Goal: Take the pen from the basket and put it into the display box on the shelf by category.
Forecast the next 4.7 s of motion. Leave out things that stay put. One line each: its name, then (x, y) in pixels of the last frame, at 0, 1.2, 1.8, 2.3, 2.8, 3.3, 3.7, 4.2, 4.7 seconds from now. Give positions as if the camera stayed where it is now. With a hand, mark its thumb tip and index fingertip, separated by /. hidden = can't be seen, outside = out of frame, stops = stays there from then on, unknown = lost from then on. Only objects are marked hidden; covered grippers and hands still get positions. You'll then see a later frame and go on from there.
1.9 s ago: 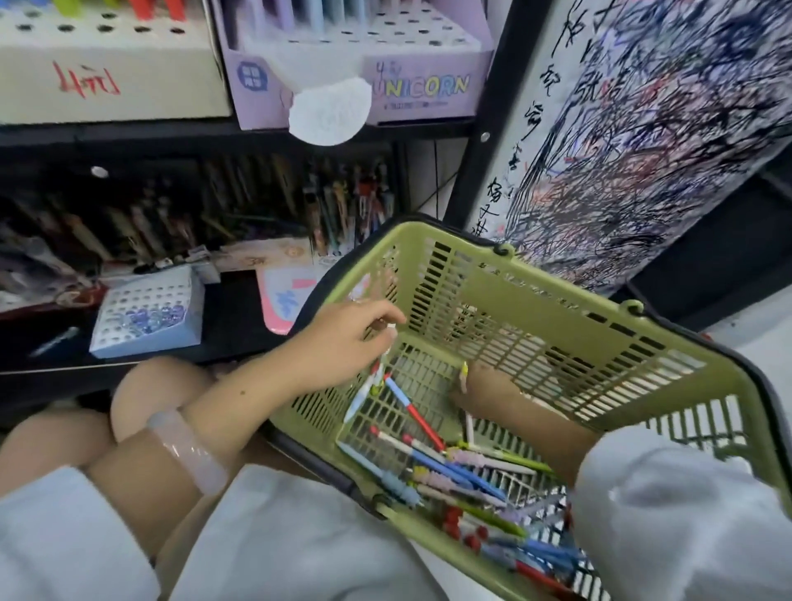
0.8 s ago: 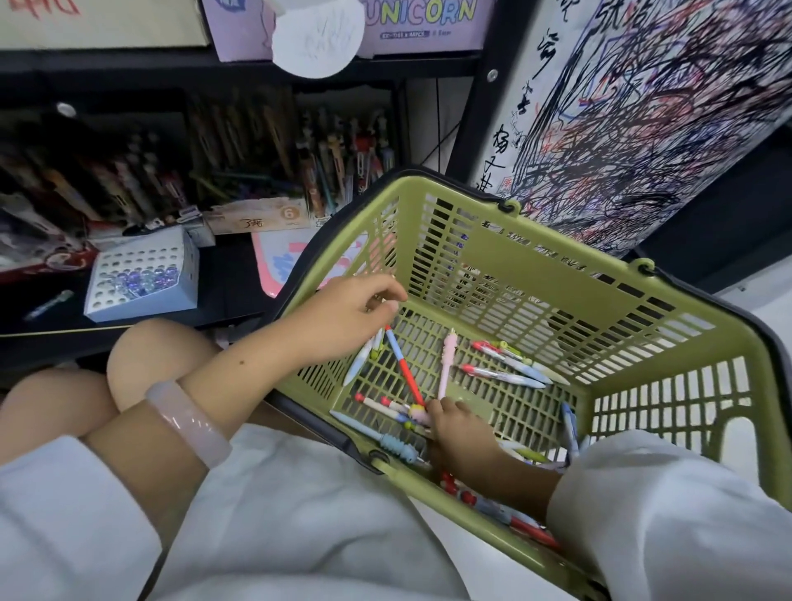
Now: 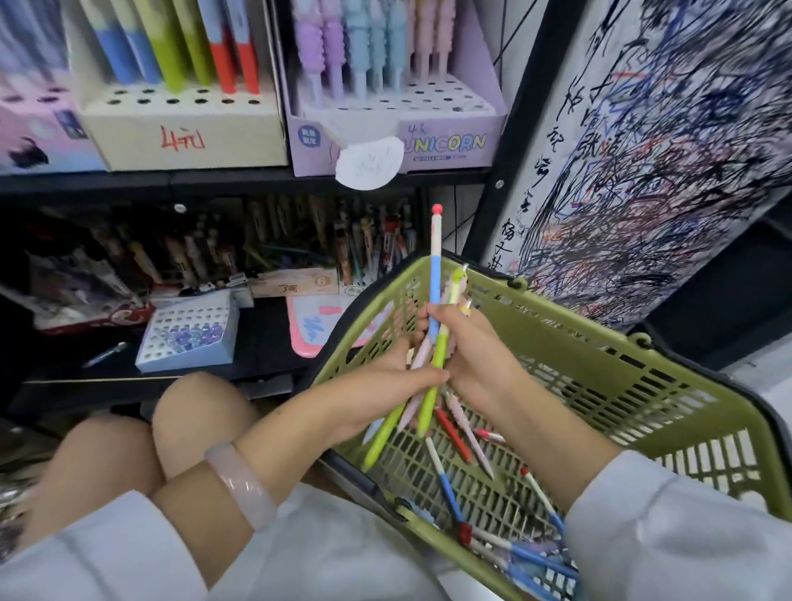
pink unicorn pen: (460, 317) (497, 252) (391, 349) (305, 262) (240, 183) outside (442, 13) (422, 22) (409, 10)
cream and blue pen with red top: (434, 273) (482, 221) (352, 312) (262, 267) (174, 185) (258, 88) (265, 78) (267, 93) (230, 77)
green pen with ball top: (396, 415) (435, 330) (333, 299) (268, 278) (189, 203) (260, 84) (259, 69) (256, 82) (210, 71)
pink unicorn pen: (418, 372) (409, 326) (306, 273) (232, 220) (140, 125) (223, 33) (236, 22) (230, 38) (187, 40)
green pen with ball top: (439, 353) (382, 363) (334, 320) (252, 291) (171, 216) (246, 126) (241, 121) (241, 131) (196, 123)
left hand: (448, 373)/(436, 329) (426, 340)/(430, 317) (356, 279)/(362, 279) (294, 248)/(308, 228) (211, 163)/(229, 159) (274, 69)/(289, 76) (278, 74)/(298, 94) (274, 81)/(292, 88) (231, 71)/(248, 67)
right hand: (423, 307)/(422, 306) (469, 250)/(462, 253) (364, 327)/(357, 334) (278, 215)/(269, 239) (233, 94)/(223, 93) outside outside outside outside

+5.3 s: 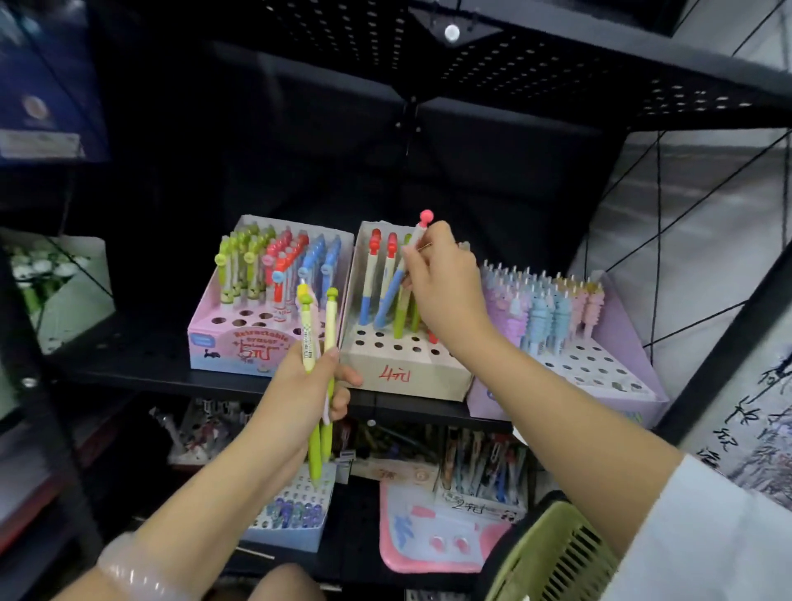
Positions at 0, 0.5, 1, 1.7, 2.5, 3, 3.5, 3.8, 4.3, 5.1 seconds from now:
cream and blue pen with red top: (402, 270) (367, 292) (374, 288) stops
green pen with ball top: (329, 366) (319, 362) (375, 304) (425, 294) (428, 297) (428, 297) (428, 297) (428, 297) hidden hidden
pink unicorn pen: (314, 328) (308, 332) (330, 328) (351, 335) (537, 303) (605, 302) (590, 314) stops
green pen with ball top: (311, 384) (292, 389) (310, 389) (325, 402) (426, 405) (489, 369) (472, 369) (450, 362) (438, 279) (407, 300)
left hand: (333, 342)/(339, 348) (321, 345)/(338, 341) (338, 343)/(356, 344) (350, 357)/(362, 366) (457, 364)/(453, 380) (496, 343)/(515, 341) (478, 354)/(493, 345) (460, 347)/(458, 335) (370, 329)/(380, 311) (448, 463)/(465, 452)
right hand: (408, 242)/(413, 251) (360, 286)/(373, 301) (387, 263)/(383, 277) (421, 275)/(436, 298) (565, 263)/(552, 261) (617, 270)/(620, 262) (595, 287)/(600, 283) (578, 281)/(578, 272) (452, 241)/(453, 255) (484, 410)/(483, 414)

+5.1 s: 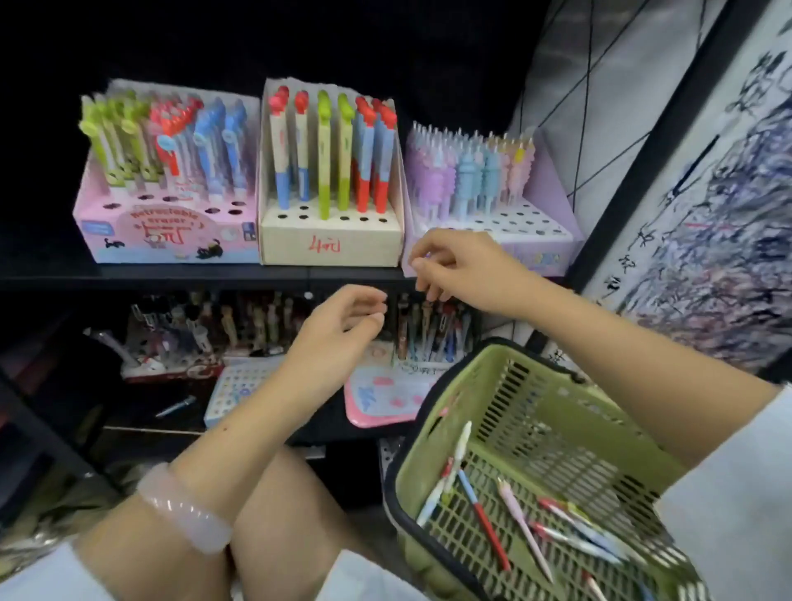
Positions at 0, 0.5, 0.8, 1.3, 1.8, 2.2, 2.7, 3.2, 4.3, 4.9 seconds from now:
light blue and red pen: (483, 518) (483, 518) (473, 498) (474, 453) (464, 487) (488, 468) (483, 366) (370, 297) (365, 166) (367, 158)
pink unicorn pen: (523, 527) (521, 515) (483, 497) (466, 506) (459, 524) (475, 445) (475, 356) (353, 284) (261, 270) (314, 262)
green retractable eraser pen: (458, 454) (458, 454) (458, 454) (458, 454) (450, 490) (476, 470) (473, 360) (358, 291) (243, 245) (287, 224)
pink and blue retractable eraser pen: (434, 493) (434, 493) (434, 493) (434, 493) (438, 497) (467, 466) (447, 360) (329, 274) (210, 228) (260, 214)
left hand: (380, 312)/(393, 296) (481, 434)/(504, 431) (482, 435)/(503, 434) (471, 424)/(494, 425) (465, 420)/(489, 422) (468, 415)/(490, 414) (474, 375)/(478, 357) (365, 308)/(371, 338) (266, 260)/(290, 274) (318, 250)/(331, 261)
right hand: (412, 261)/(411, 265) (499, 515)/(520, 508) (477, 512)/(486, 498) (447, 466)/(452, 465) (434, 486)/(439, 494) (461, 448)/(457, 460) (440, 350)/(439, 375) (375, 276)/(368, 276) (364, 182)/(373, 190) (313, 215)/(324, 215)

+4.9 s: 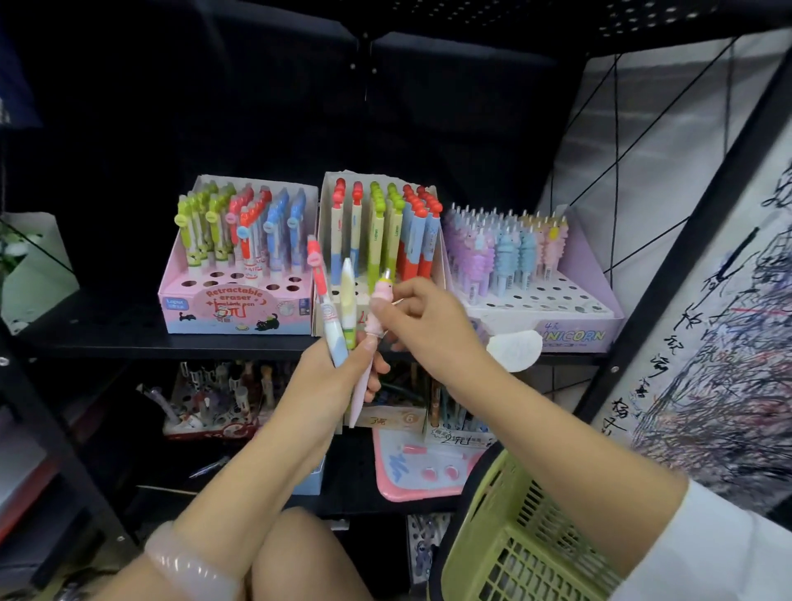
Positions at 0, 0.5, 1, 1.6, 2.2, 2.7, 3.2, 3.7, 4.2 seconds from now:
pink unicorn pen: (371, 347) (579, 230) (580, 231) (567, 252) stops
green retractable eraser pen: (348, 310) (454, 310) (461, 315) (452, 313) (417, 319) (359, 257) (239, 239) (204, 232) hidden
pink and blue retractable eraser pen: (327, 304) (425, 293) (442, 291) (431, 287) (394, 284) (299, 269) (179, 272) (111, 273) (155, 269)
left hand: (371, 331)/(383, 341) (445, 322)/(450, 332) (457, 321)/(463, 327) (448, 317)/(457, 321) (411, 310)/(426, 315) (319, 295)/(343, 287) (208, 298)/(226, 293) (123, 297)/(162, 314) (162, 285)/(197, 307)
right hand: (369, 299)/(377, 298) (595, 196)/(587, 202) (591, 202)/(590, 198) (575, 240)/(575, 247) (438, 303)/(419, 295) (351, 272)/(337, 268) (259, 184)/(259, 190) (202, 198)/(217, 201) (146, 212)/(147, 206)

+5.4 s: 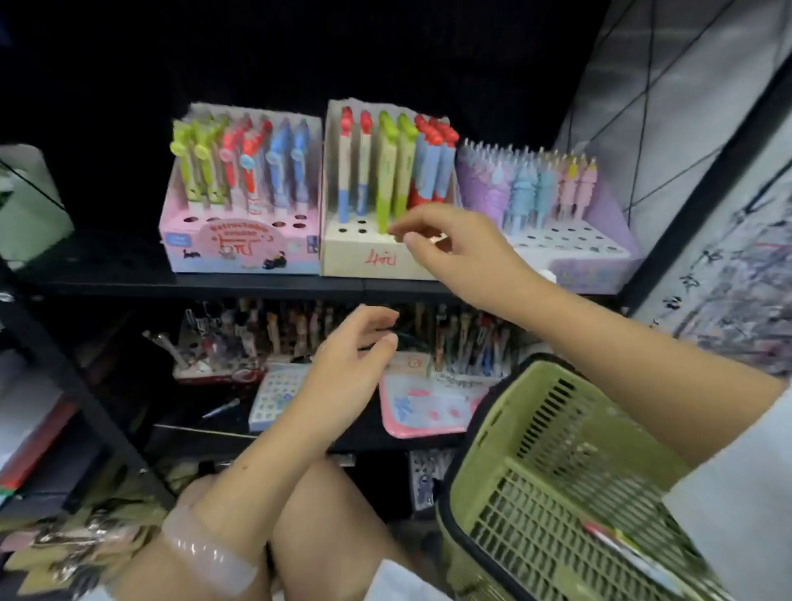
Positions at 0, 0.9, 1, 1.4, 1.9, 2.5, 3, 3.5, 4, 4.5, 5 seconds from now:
green retractable eraser pen: hidden (597, 583) outside outside outside (572, 429) (569, 321) (496, 268) (378, 245) (252, 127) (172, 159)
cream and blue pen with red top: hidden hidden hidden hidden hidden (624, 541) (583, 396) (488, 335) (342, 263) (198, 244) (131, 250)
cream and blue pen with red top: hidden hidden hidden hidden hidden (588, 514) (535, 388) (451, 333) (323, 290) (215, 284) (175, 295)
pink and blue retractable eraser pen: hidden (621, 585) (621, 585) (621, 585) (621, 585) (602, 503) (582, 360) (469, 296) (290, 239) (152, 217) (102, 227)
bunch of red retractable eraser pens: hidden hidden hidden hidden hidden (577, 531) (518, 398) (424, 337) (288, 299) (180, 286) (139, 294)
left hand: (395, 332)/(408, 314) (577, 523)/(590, 521) (579, 525)/(592, 525) (575, 517)/(585, 517) (570, 513)/(584, 514) (606, 493)/(586, 450) (550, 408)/(555, 409) (459, 343)/(458, 354) (342, 288)/(339, 276) (231, 269)/(231, 262) (187, 279)/(188, 282)
right hand: (404, 231)/(385, 227) outside/(594, 567) outside/(593, 578) outside outside (563, 477)/(564, 480) (576, 315)/(523, 332) (474, 271)/(464, 272) (357, 224)/(365, 245) (261, 87)/(272, 85) (157, 148)/(175, 142)

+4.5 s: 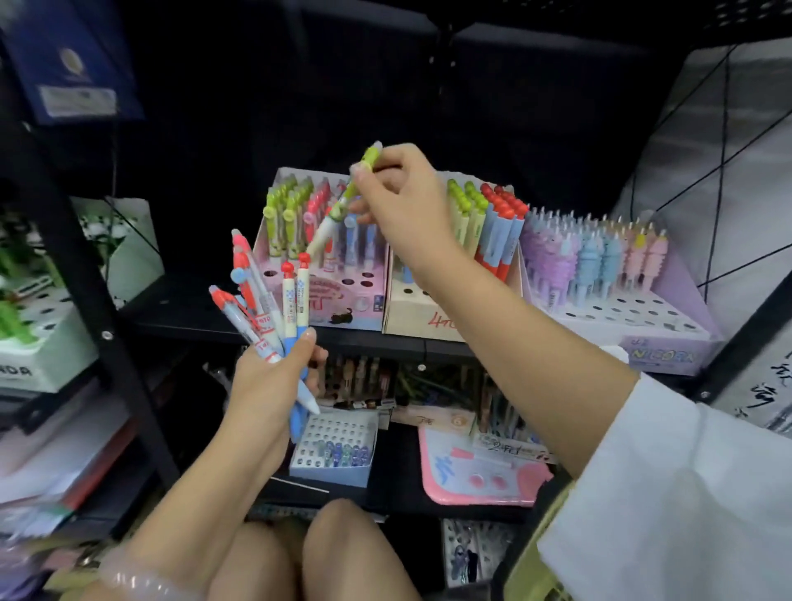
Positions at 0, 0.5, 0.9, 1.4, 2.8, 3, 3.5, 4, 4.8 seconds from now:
green retractable eraser pen: (343, 202) (264, 222) (266, 230) stops
cream and blue pen with red top: (303, 322) (244, 323) (259, 312) (431, 205) (443, 226) (443, 226) (443, 226) hidden hidden
cream and blue pen with red top: (291, 341) (254, 348) (269, 342) (335, 342) (356, 345) (369, 315) (434, 223) (414, 244) (409, 278)
pink and blue retractable eraser pen: (257, 288) (213, 292) (227, 281) (326, 277) (347, 280) (351, 285) (365, 293) (366, 291) (323, 208)
bunch of red retractable eraser pens: (260, 341) (223, 346) (236, 340) (313, 341) (332, 345) (332, 342) (336, 341) (331, 343) (272, 333)
left hand: (305, 327)/(307, 321) (264, 333)/(266, 337) (284, 327)/(285, 316) (352, 335)/(357, 343) (374, 339)/(374, 351) (365, 327)/(374, 344) (364, 334)/(378, 347) (364, 335)/(377, 348) (295, 323)/(306, 335)
right hand: (356, 170)/(366, 168) (254, 213)/(270, 209) (264, 275)/(293, 304) (428, 170)/(442, 176) (353, 278)/(366, 295) (364, 280)/(377, 287) (439, 187)/(453, 191) (413, 234)/(422, 232) (340, 161)/(344, 151)

